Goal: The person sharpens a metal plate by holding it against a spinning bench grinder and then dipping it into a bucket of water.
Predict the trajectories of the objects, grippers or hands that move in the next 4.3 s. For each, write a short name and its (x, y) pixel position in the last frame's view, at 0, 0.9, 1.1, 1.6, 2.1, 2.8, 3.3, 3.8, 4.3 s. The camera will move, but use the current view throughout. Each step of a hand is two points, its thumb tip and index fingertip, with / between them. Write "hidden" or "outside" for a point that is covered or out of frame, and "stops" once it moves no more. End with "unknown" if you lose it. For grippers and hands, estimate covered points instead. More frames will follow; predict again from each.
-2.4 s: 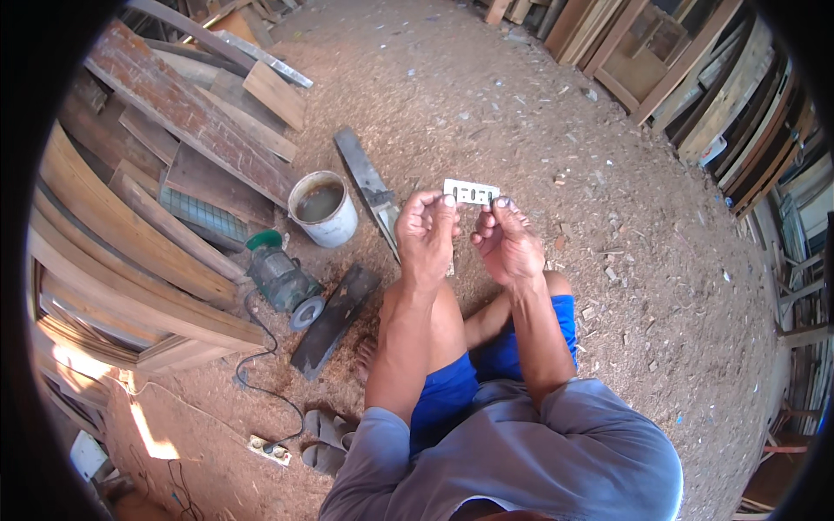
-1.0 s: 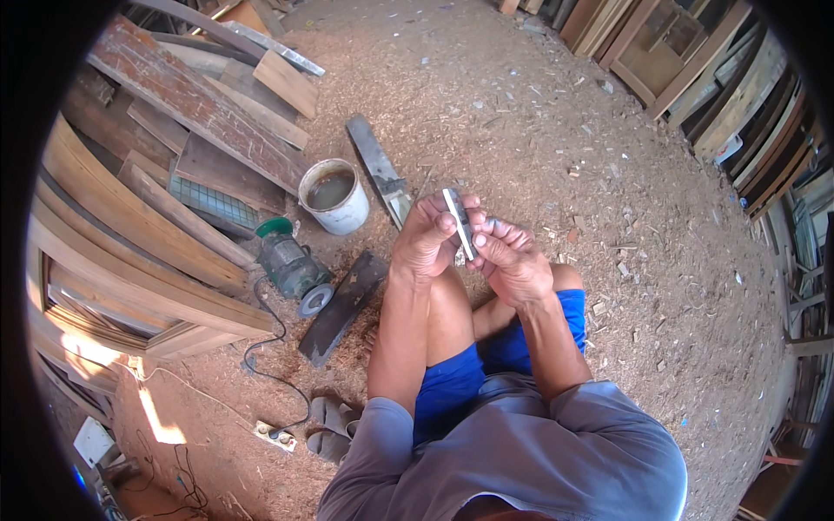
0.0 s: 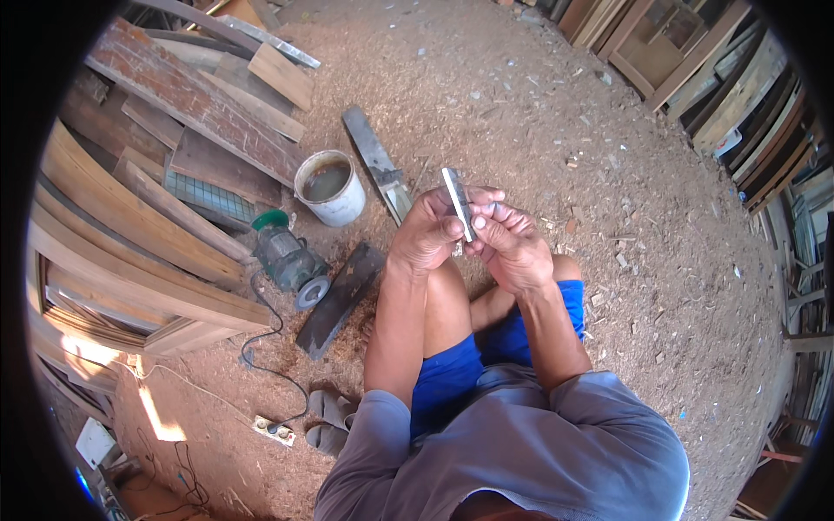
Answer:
small slotted metal plate: (459, 204) (448, 213) (450, 212) (452, 212) (450, 211) (478, 186) (451, 207) stops
left hand: (456, 225)/(484, 197) (436, 217)/(471, 203) (436, 217)/(469, 205) (441, 211)/(472, 203) (430, 193)/(463, 184) (465, 215)/(483, 184) (442, 213)/(464, 203) (443, 215)/(464, 205) (432, 214)/(461, 203)
right hand: (479, 220)/(470, 209) (470, 227)/(462, 217) (472, 228)/(464, 218) (473, 227)/(463, 217) (471, 224)/(465, 217) (493, 203)/(487, 195) (470, 221)/(462, 215) stops

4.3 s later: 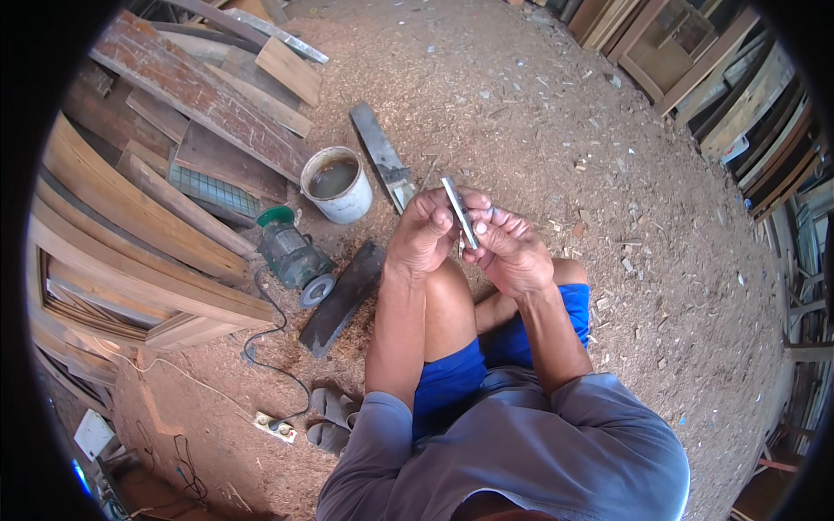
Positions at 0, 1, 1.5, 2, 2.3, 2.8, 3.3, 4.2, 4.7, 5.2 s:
small slotted metal plate: (460, 212) (436, 192) (350, 173) (331, 214) (321, 239) (306, 281) (350, 304) (337, 301) stops
left hand: (444, 217)/(473, 207) (419, 196)/(408, 185) (339, 324)/(336, 311) (346, 359)/(345, 348) (351, 366)/(348, 357) (352, 321)/(349, 312) (346, 319)/(345, 318) (330, 313)/(330, 314) stops
right hand: (478, 224)/(470, 219) (468, 194)/(457, 187) (342, 161)/(341, 164) (353, 176)/(355, 178) (344, 177)/(348, 177) (306, 269)/(306, 267) (353, 299)/(354, 297) (344, 295)/(348, 292) stops

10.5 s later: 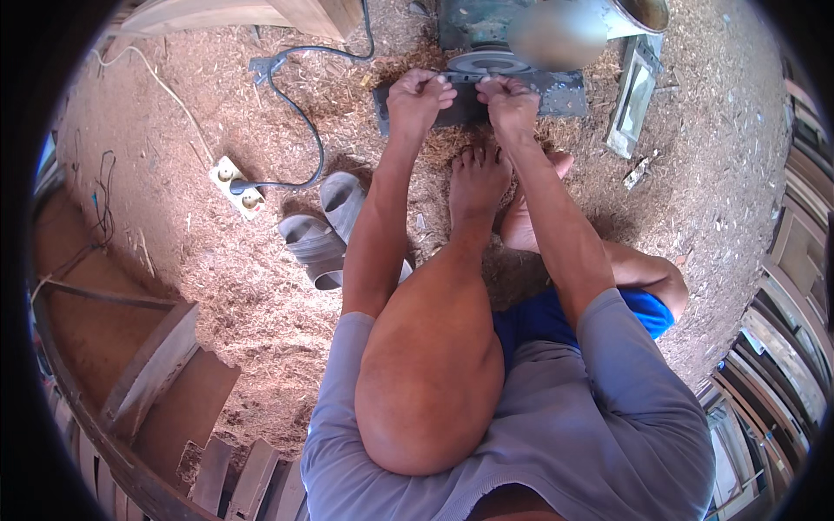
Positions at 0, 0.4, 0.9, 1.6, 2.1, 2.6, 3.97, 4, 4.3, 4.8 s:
small slotted metal plate: (464, 78) (458, 79) (450, 112) (485, 139) (477, 146) (469, 153) (474, 139) (473, 139) (477, 140) (504, 152)
left hand: (441, 76)/(442, 79) (434, 78)/(435, 81) (422, 103)/(426, 98) (475, 120)/(476, 113) (455, 125)/(487, 115) (452, 131)/(472, 129) (476, 160)/(500, 145) (477, 160)/(500, 145) (473, 151)/(499, 132) (490, 128)/(498, 122)
right hand: (482, 79)/(483, 78) (477, 82)/(477, 83) (485, 124)/(476, 120) (497, 154)/(491, 152) (497, 162)/(485, 155) (488, 169)/(475, 164) (491, 158)/(476, 146) (491, 158)/(477, 147) (492, 158)/(478, 149) (530, 161)/(519, 174)

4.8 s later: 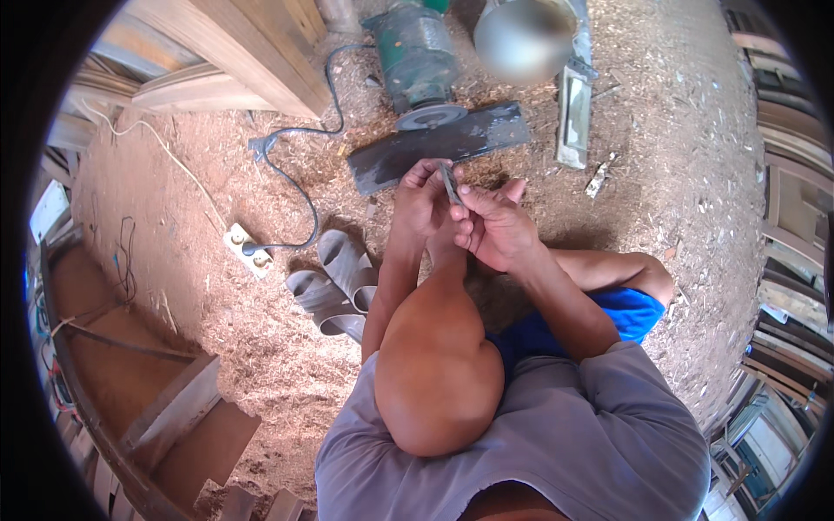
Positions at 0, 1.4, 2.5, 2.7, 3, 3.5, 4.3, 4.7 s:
small slotted metal plate: (451, 186) (471, 167) (444, 131) stops
left hand: (441, 170)/(446, 164) (447, 178)/(445, 174) (424, 138)/(424, 140) stops
right hand: (467, 187)/(461, 200) (498, 166)/(490, 165) (458, 135)/(462, 132) stops

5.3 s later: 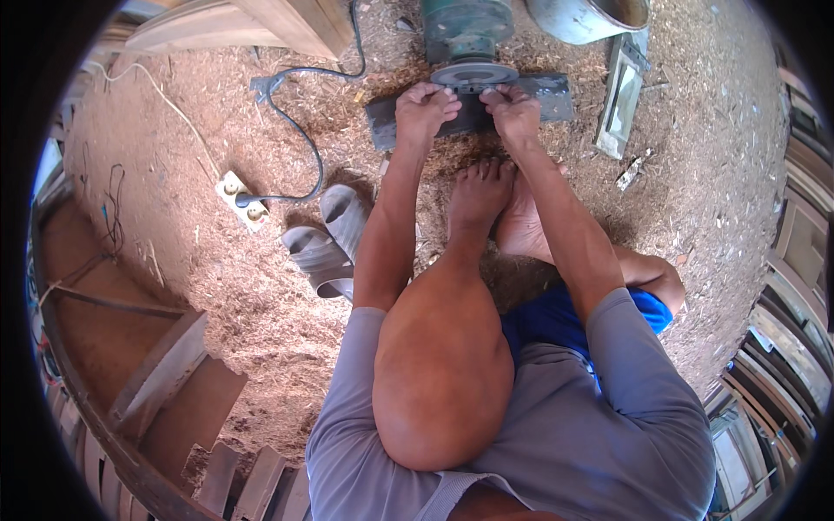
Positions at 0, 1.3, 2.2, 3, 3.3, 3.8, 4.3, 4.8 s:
small slotted metal plate: (469, 89) (467, 88) (461, 89) (453, 90) (449, 91) (462, 120) (537, 163) (604, 166)
left hand: (448, 90)/(448, 90) (446, 90)/(446, 90) (438, 90)/(440, 91) (431, 90)/(431, 91) (428, 92)/(429, 93) (437, 112)/(439, 110) (537, 140)/(541, 127) (585, 209)/(602, 165)
right hand: (487, 93)/(491, 94) (483, 93)/(489, 91) (478, 91)/(480, 91) (469, 91)/(470, 92) (465, 92)/(467, 94) (496, 141)/(486, 132) (546, 178)/(544, 174) (605, 186)/(605, 182)

